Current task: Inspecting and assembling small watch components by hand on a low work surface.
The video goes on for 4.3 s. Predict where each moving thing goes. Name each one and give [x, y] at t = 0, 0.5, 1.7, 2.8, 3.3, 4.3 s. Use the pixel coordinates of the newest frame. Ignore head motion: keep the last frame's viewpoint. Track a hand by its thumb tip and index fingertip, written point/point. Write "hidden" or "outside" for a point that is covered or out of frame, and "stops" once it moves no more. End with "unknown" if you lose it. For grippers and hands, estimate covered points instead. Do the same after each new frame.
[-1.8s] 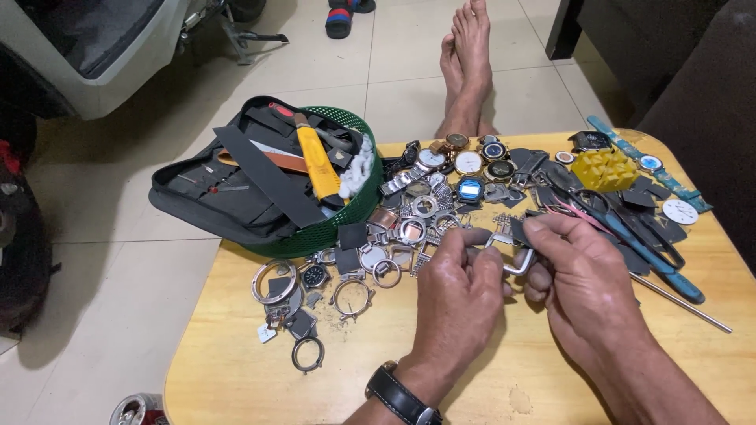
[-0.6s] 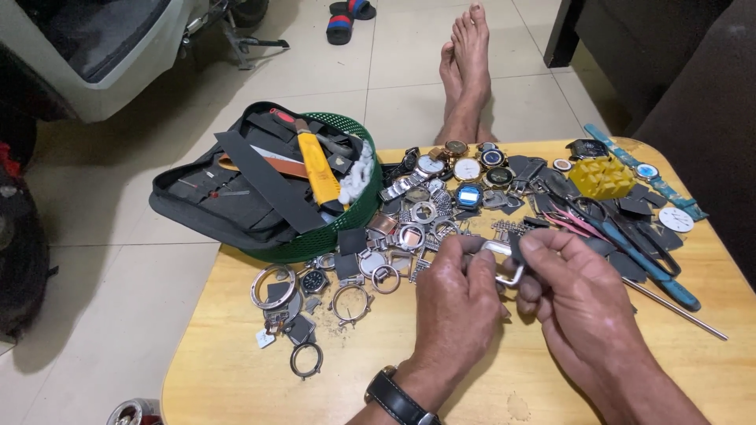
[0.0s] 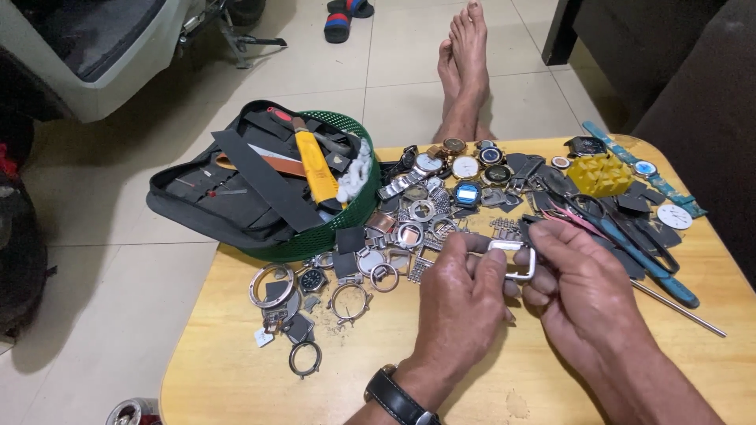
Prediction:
rectangular silver watch case: [513, 260] [498, 252] [502, 255] [500, 258] [498, 256] [505, 255]
small dark sandpaper square: [526, 231] [512, 244] [525, 244] [515, 249] [508, 245] [519, 228]
left hand: [502, 259]/[498, 249] [488, 252]/[483, 240] [491, 252]/[490, 243] [490, 255]/[489, 244] [485, 252]/[486, 243] [498, 261]/[491, 242]
right hand: [542, 230]/[533, 222] [529, 243]/[520, 230] [540, 236]/[520, 230] [533, 247]/[520, 236] [525, 240]/[512, 233] [533, 230]/[525, 222]

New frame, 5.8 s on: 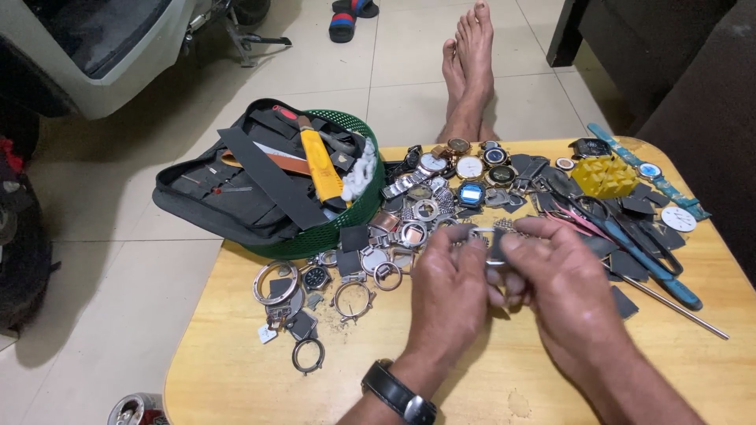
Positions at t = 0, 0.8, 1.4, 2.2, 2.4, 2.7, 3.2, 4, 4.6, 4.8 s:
rectangular silver watch case: [489, 244] [505, 256] [504, 269] [507, 282] [510, 285] [512, 271] [507, 280] [500, 284] [514, 280] [502, 275]
small dark sandpaper square: [499, 246] [522, 244] [503, 245] [501, 260] [501, 259] [510, 242] [508, 259] [502, 265] [508, 253] [505, 258]
left hand: [482, 244]/[485, 228] [494, 251]/[500, 240] [494, 252]/[505, 240] [482, 250]/[479, 226] [486, 252]/[482, 227] [492, 256]/[478, 222] [485, 253]/[473, 226] [477, 249]/[468, 225] [492, 250]/[479, 227] [484, 256]/[476, 227]
right hand: [513, 246]/[514, 222] [529, 235]/[523, 224] [512, 244]/[506, 225] [510, 247]/[504, 234] [508, 244]/[503, 233] [521, 237]/[526, 227] [521, 253]/[521, 234] [513, 257]/[510, 240] [523, 247]/[521, 234] [520, 250]/[518, 237]

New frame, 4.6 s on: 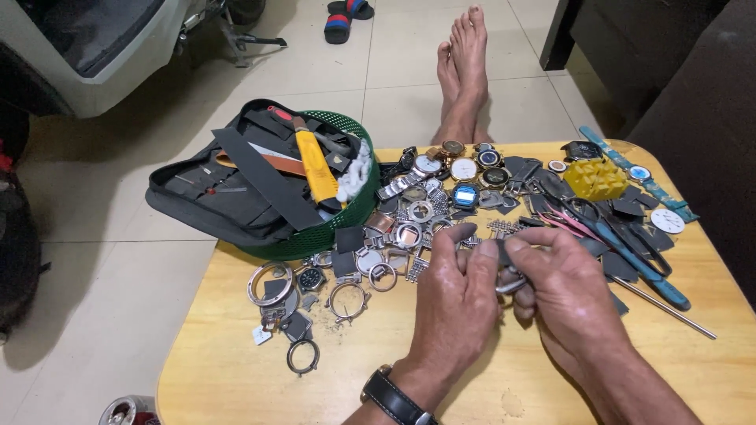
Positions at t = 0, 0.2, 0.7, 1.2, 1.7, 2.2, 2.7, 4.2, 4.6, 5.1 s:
left hand: [487, 249]/[475, 227] [479, 255]/[472, 227] [479, 258]/[476, 230] [476, 253]/[469, 224] [479, 254]/[471, 228] [482, 250]/[483, 240] [481, 255]/[476, 228] [499, 262]/[487, 228] [495, 262]/[490, 232] [496, 254]/[496, 231]
right hand: [518, 247]/[516, 235] [515, 250]/[513, 237] [510, 243]/[506, 237] [515, 248]/[507, 242] [518, 250]/[513, 236] [508, 247]/[503, 240] [511, 250]/[506, 240] [524, 252]/[514, 250] stops

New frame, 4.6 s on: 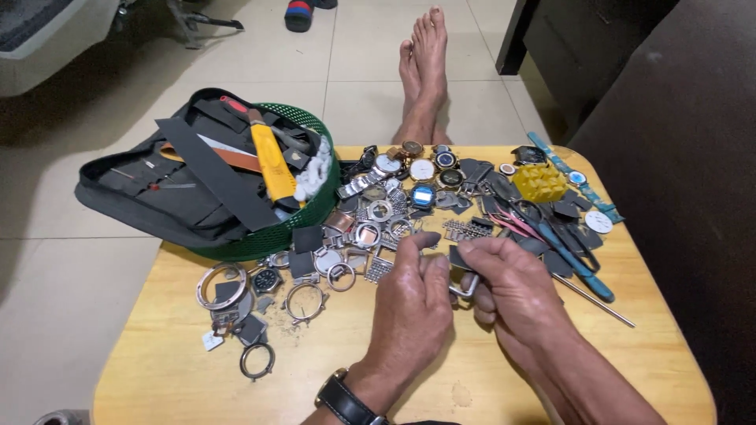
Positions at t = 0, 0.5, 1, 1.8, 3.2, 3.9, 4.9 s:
rectangular silver watch case: [463, 281] [464, 280] [463, 288] [460, 285] [456, 277] [447, 286] [446, 262]
small dark sandpaper square: [458, 256] [461, 254] [454, 261] [450, 257] [453, 249] [443, 265] [459, 255]
left hand: [443, 264]/[439, 235] [444, 257]/[444, 234] [440, 258]/[442, 238] [436, 254]/[428, 224] [443, 257]/[443, 254] [422, 246]/[418, 231] [437, 255]/[442, 243]
right hand: [467, 249]/[463, 250] [473, 248]/[464, 247] [461, 249]/[454, 255] [454, 247]/[448, 250] [462, 241]/[455, 241] [451, 254]/[446, 239] [468, 250]/[459, 238]

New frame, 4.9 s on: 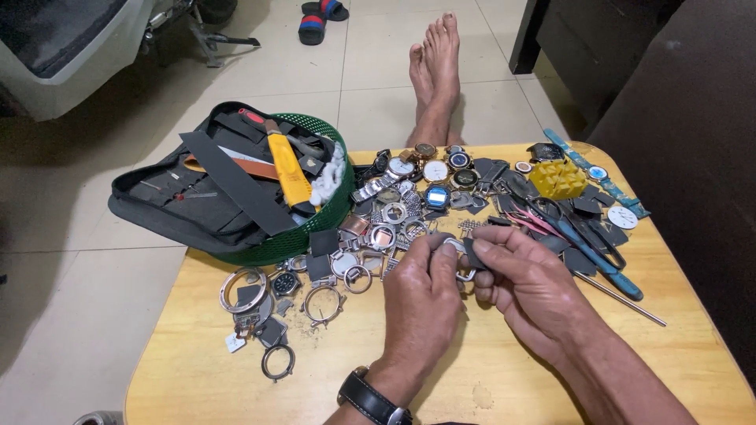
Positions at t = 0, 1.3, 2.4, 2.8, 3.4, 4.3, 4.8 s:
rectangular silver watch case: [461, 260] [480, 271] [474, 270] [467, 265] [462, 266] [475, 260] [463, 259]
left hand: [452, 253]/[456, 241] [469, 262]/[466, 265] [466, 266]/[464, 241] [457, 253]/[468, 245] [451, 250]/[449, 243] [465, 255]/[468, 247] [448, 251]/[448, 244]
right hand: [483, 247]/[474, 235] [485, 237]/[481, 230] [488, 248]/[490, 234] [484, 244]/[476, 233] [474, 260]/[474, 240] [495, 241]/[491, 231] [477, 251]/[484, 229]

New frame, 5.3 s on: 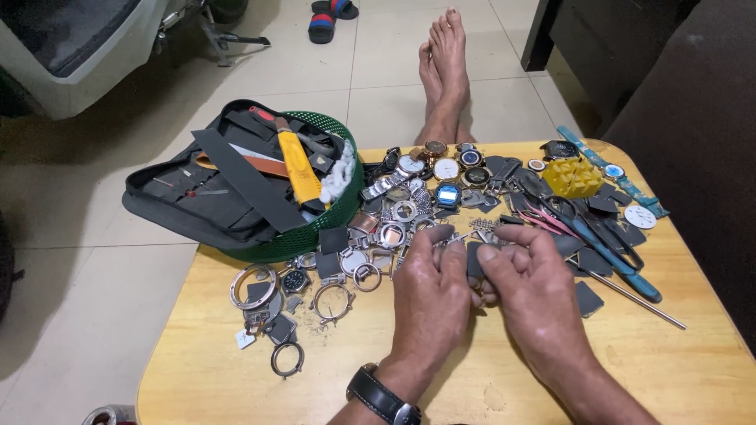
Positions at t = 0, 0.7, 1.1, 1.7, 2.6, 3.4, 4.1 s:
rectangular silver watch case: [465, 254] [446, 240] [446, 236] [460, 235] stops
small dark sandpaper square: [476, 261] [481, 297] stops
teal-handled brush tool: [605, 251] [605, 251] [563, 216] [565, 221] [502, 255] [518, 260] [517, 254]
left hand: [462, 251]/[457, 227] [429, 244]/[429, 230] [425, 241]/[434, 244] [448, 244]/[442, 219] [460, 245]/[465, 232] [449, 239]/[452, 221] [452, 248]/[459, 227]
right hand: [488, 258]/[494, 233] [489, 288]/[484, 273] [566, 248]/[567, 235] [566, 232]/[574, 230] [504, 271]/[510, 266] [524, 275]/[531, 276] [520, 268]/[531, 268]

